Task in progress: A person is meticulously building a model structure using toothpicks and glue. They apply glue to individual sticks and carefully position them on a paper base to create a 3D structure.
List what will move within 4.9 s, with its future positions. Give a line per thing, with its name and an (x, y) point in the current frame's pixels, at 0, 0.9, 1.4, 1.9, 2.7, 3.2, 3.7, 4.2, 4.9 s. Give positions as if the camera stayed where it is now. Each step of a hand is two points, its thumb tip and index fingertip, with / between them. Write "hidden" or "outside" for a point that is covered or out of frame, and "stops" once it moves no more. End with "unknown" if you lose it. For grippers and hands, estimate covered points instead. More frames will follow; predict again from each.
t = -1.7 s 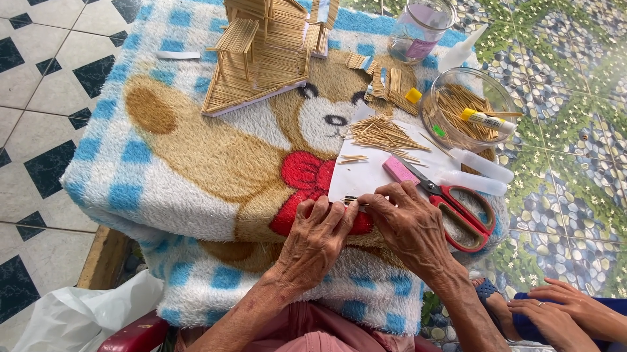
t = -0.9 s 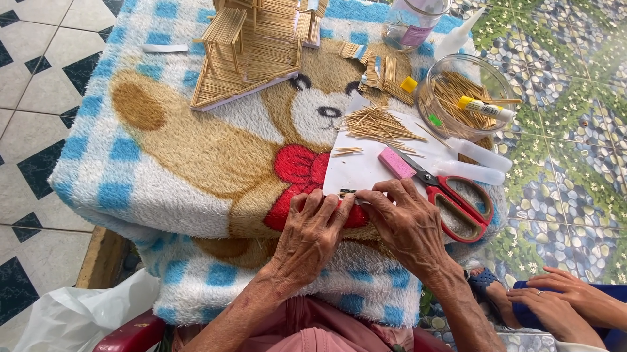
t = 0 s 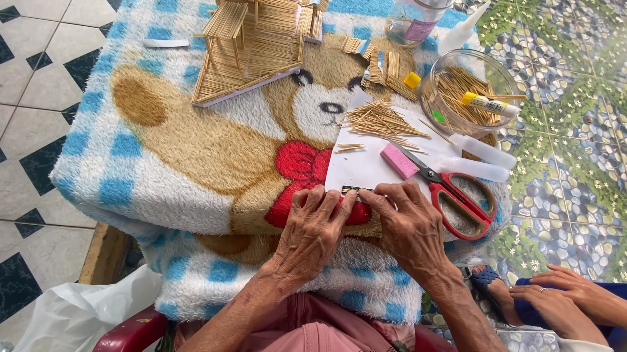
left hand: (340, 215)/(353, 193) (343, 211)/(354, 187) (340, 213)/(353, 188) (341, 215)/(353, 189) (335, 214)/(352, 187) (335, 212)/(352, 187) (333, 214)/(351, 188) (342, 213)/(351, 188) (353, 218)/(355, 188)
right hand: (382, 199)/(365, 196) (384, 201)/(366, 194) (381, 204)/(365, 194) (379, 204)/(366, 194) (401, 176)/(399, 175) (378, 196)/(378, 193) (376, 197)/(375, 194) (375, 198)/(376, 196) (389, 199)/(385, 183)

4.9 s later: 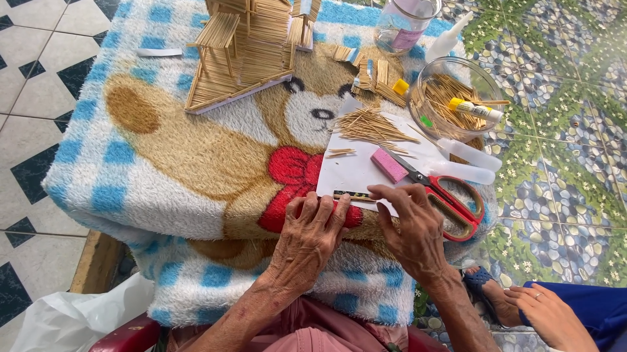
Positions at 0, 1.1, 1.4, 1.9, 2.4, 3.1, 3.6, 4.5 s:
left hand: (346, 222)/(347, 194) (331, 220)/(346, 192) (341, 221)/(347, 193) (340, 222)/(348, 191) (343, 221)/(348, 191) (330, 216)/(346, 186) (326, 215)/(344, 187) (324, 215)/(342, 186)
right hand: (380, 203)/(375, 187) (403, 219)/(392, 188) (390, 219)/(375, 196) (383, 215)/(371, 187) (372, 206)/(373, 189) (369, 196)/(371, 189) (368, 195)/(369, 189) (378, 184)/(376, 178)

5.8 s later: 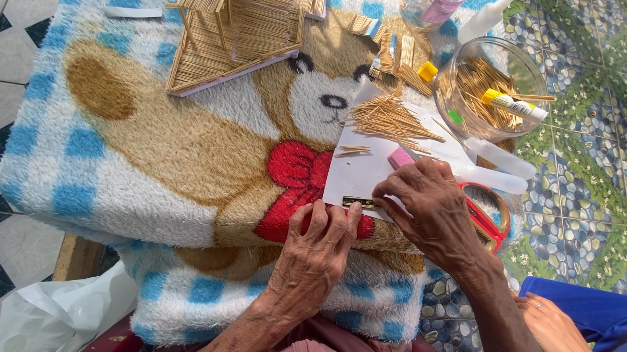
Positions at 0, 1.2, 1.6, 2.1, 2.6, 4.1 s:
thin wooden toothpick: (366, 203) (364, 187) (382, 209) (386, 209) (392, 206) (401, 199)
right hand: (374, 196)/(380, 194) (384, 186)/(382, 181) (403, 212)/(400, 207) (411, 211)/(407, 206) (413, 208)/(412, 205) (419, 204)/(416, 199)

